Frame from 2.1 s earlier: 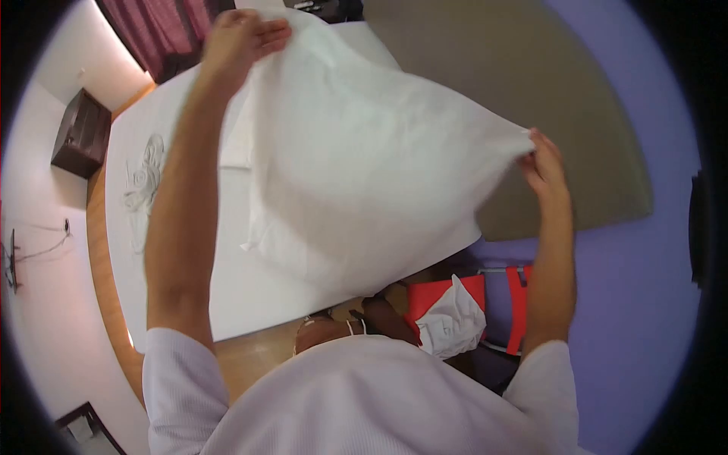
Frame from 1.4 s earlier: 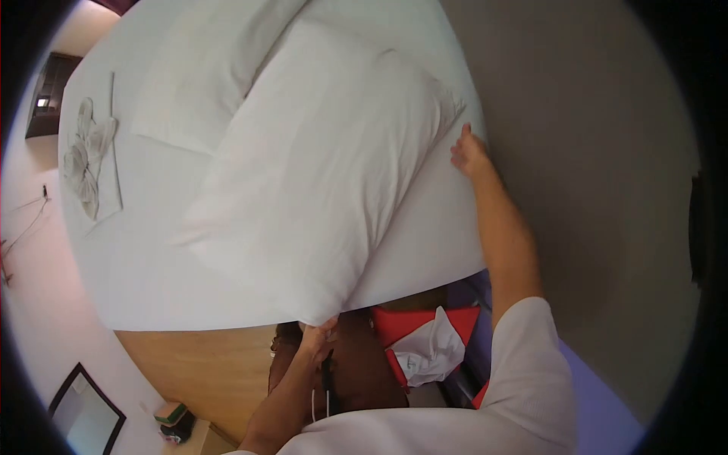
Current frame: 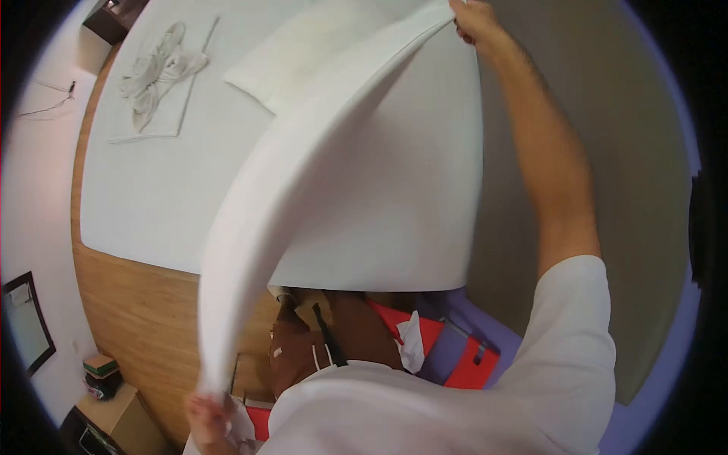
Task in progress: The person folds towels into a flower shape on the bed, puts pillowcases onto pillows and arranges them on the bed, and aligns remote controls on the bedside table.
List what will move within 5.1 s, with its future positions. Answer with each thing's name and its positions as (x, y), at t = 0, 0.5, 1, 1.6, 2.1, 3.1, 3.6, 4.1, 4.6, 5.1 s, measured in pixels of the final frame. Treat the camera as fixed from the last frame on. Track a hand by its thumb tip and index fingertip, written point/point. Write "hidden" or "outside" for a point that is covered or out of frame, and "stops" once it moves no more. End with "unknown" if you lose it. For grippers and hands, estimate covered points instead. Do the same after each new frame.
white pillow in a pillowcase: (290, 159) (402, 174) (395, 178) (431, 201) (500, 206) (501, 179) stops
off-white pillow: (290, 57) (290, 57) (290, 57) (290, 57) (290, 57) (290, 57) (423, 84) (107, 242) (103, 428) (114, 394)
white pillowcase: (409, 342) (409, 342) (409, 342) (409, 342) (409, 342) (388, 349) (397, 349) (401, 366) (174, 337) (73, 280)
left hand: (207, 399)/(220, 407) (446, 316)/(438, 318) (352, 132)/(328, 130) (459, 119)/(433, 114) (480, 176)/(469, 169) (312, 134)/(295, 143) (303, 40)/(302, 45) unknown
right hand: (449, 4)/(450, 16) (475, 59)/(486, 64) (449, 238)/(447, 241) (442, 298)/(420, 288) (520, 310)/(527, 306) (387, 331)/(391, 330) (400, 346)/(397, 348) (402, 358)/(397, 359) (162, 320)/(170, 318) (62, 260)/(66, 263)

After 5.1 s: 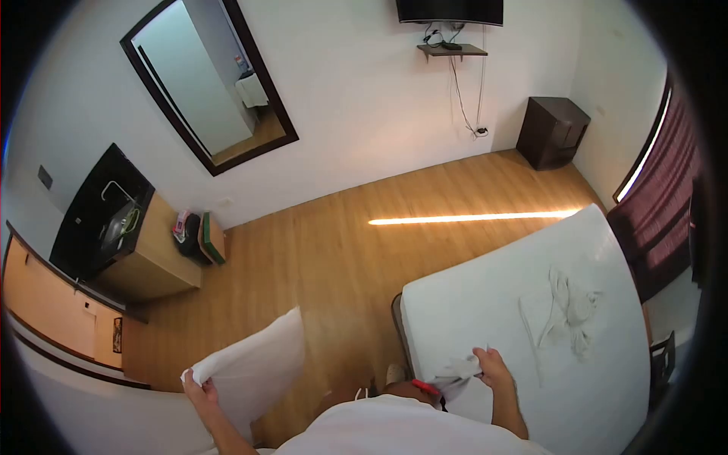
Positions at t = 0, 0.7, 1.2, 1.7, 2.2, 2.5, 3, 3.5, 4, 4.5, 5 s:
off-white pillow: (253, 370) (292, 215) (458, 123) (559, 97) (617, 113) (641, 127) (676, 170) hidden hidden (659, 354) (665, 347)
white pillowcase: (461, 378) (435, 202) (524, 129) (563, 124) (608, 152) (632, 152) (660, 182) (678, 240) (679, 284) (650, 323) (675, 303)
left hand: (186, 370)/(187, 368) (309, 216)/(306, 215) (433, 115)/(432, 113) (547, 69)/(546, 66) (612, 103)/(612, 101) (633, 109)/(634, 108) (677, 164)/(677, 162) unknown
right hand: (476, 352)/(473, 356) (454, 218)/(451, 222) (542, 152)/(537, 154) (566, 140)/(569, 144) (603, 143)/(606, 146) (634, 153)/(636, 155) (660, 193)/(662, 199) (676, 256)/(675, 263) (676, 298)/(671, 304) (649, 342)/(645, 340) (670, 290)/(667, 289)

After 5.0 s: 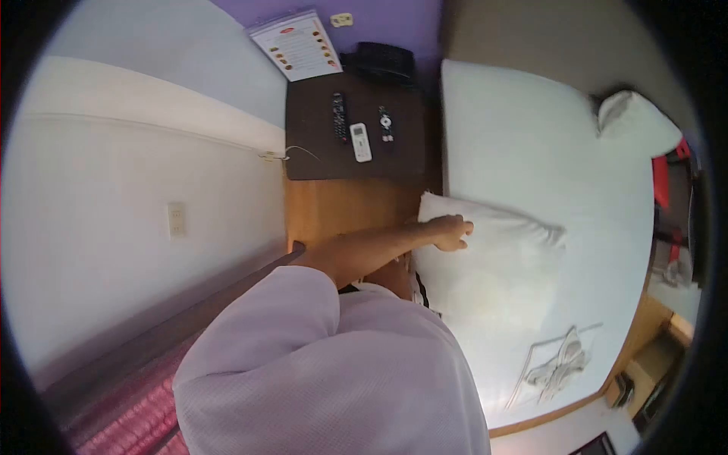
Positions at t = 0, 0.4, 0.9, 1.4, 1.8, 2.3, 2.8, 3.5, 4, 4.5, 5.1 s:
off-white pillow: (491, 267) (513, 279) stops
white pillowcase: (485, 374) (480, 435) (523, 424) (509, 345) (518, 350) (502, 361) (493, 363) (511, 336) (569, 297) (667, 328) (567, 282)
left hand: (460, 250)/(468, 235) (469, 380)/(491, 383) (524, 325)/(512, 321) (567, 306)/(561, 312) (568, 294)/(564, 295) (518, 359)/(525, 354) (510, 357)/(506, 346) (531, 239)/(544, 240) (630, 198)/(629, 195) unknown
right hand: (471, 389)/(467, 388) outside/(518, 447) outside (505, 389)/(556, 365) (522, 383)/(519, 370) (525, 381)/(523, 380) (521, 372)/(520, 370) (497, 381)/(504, 382) (550, 350)/(548, 359) unknown

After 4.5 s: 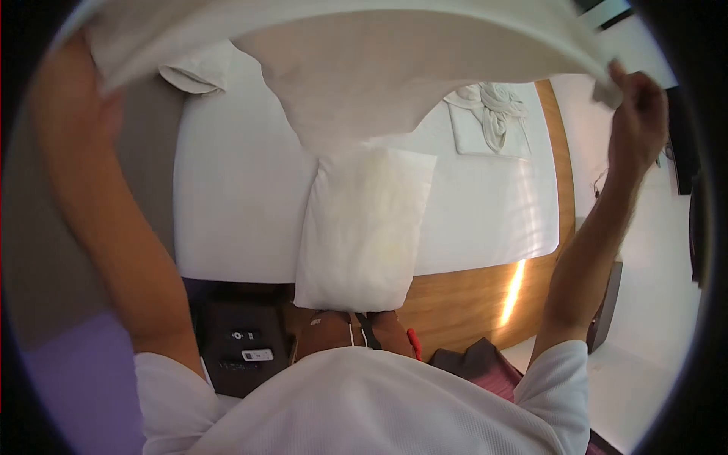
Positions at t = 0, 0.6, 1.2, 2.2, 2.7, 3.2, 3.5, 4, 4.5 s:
off-white pillow: (364, 227) (364, 227) (364, 227) (364, 227) (367, 219) (408, 376) (422, 396) (438, 413) (431, 407)
white pillowcase: (353, 68) (370, 146) (388, 123) (366, 214) (366, 202) (401, 272) (408, 328) (431, 364) (416, 371)
left hand: (94, 43)/(95, 15) (304, 188)/(312, 190) (328, 98)/(331, 94) (288, 266)/(291, 263) (305, 263)/(302, 263) (281, 317)/(294, 296) (308, 356)/(317, 340) (339, 401)/(344, 394) (330, 396)/(336, 388)
right hand: (602, 68)/(615, 73) (439, 190)/(431, 190) (455, 115)/(451, 114) (419, 273)/(414, 272) (412, 269)/(407, 268) (517, 305)/(510, 295) (505, 331)/(499, 324) (498, 366)/(495, 361) (492, 361)/(485, 359)

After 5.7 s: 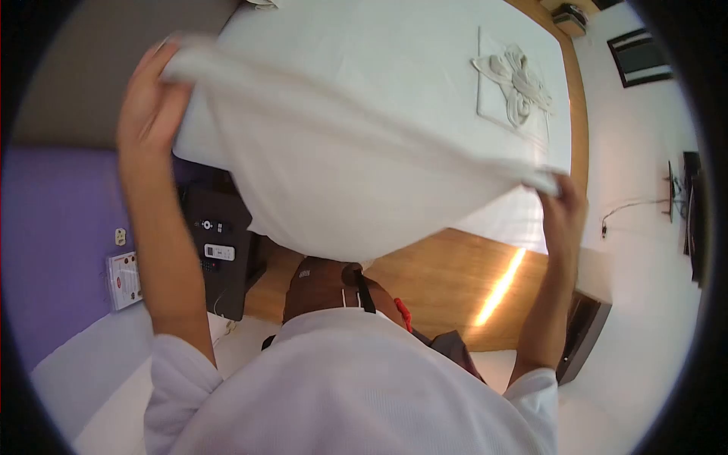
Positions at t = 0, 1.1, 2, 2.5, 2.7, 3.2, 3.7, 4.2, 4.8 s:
off-white pillow: (353, 176) (334, 168) (285, 132) (338, 118) (341, 81) (258, 60) (277, 80) (269, 65) (188, 35)
white pillowcase: (353, 171) (336, 168) (288, 134) (340, 121) (345, 84) (262, 62) (278, 80) (270, 66) (188, 35)
left hand: (174, 50)/(183, 41) (337, 237)/(338, 233) (149, 287)/(159, 299) (209, 290)/(215, 310) (221, 229)/(220, 246) (164, 118)/(169, 120) (245, 115)/(245, 121) (234, 126)/(244, 132) (140, 93)/(129, 95)
right hand: (534, 190)/(534, 178) (420, 98)/(421, 102) outside outside outside outside (322, 29)/(329, 45) (273, 10)/(289, 7) (217, 71)/(231, 64)

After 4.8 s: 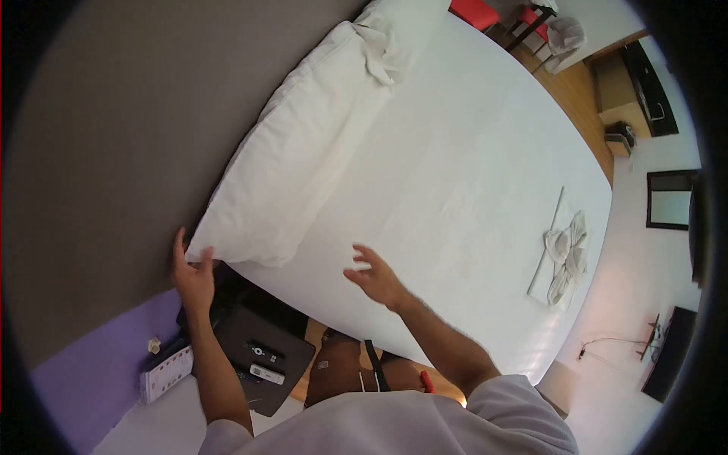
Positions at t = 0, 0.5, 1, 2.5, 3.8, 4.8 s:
off-white pillow: (296, 154) (297, 157) (290, 170) (286, 118) (313, 151) (273, 221)
white pillowcase: (296, 154) (297, 157) (290, 170) (286, 118) (313, 151) (273, 221)
left hand: (209, 250)/(184, 234) (190, 252)/(189, 255) (205, 282)/(184, 273) (178, 267)/(178, 271) (265, 131)/(252, 131) (248, 404)/(248, 402)
right hand: (346, 270)/(356, 245) (392, 295)/(400, 282) (392, 324)/(396, 314) outside (324, 205)/(296, 208) (409, 359)/(407, 353)

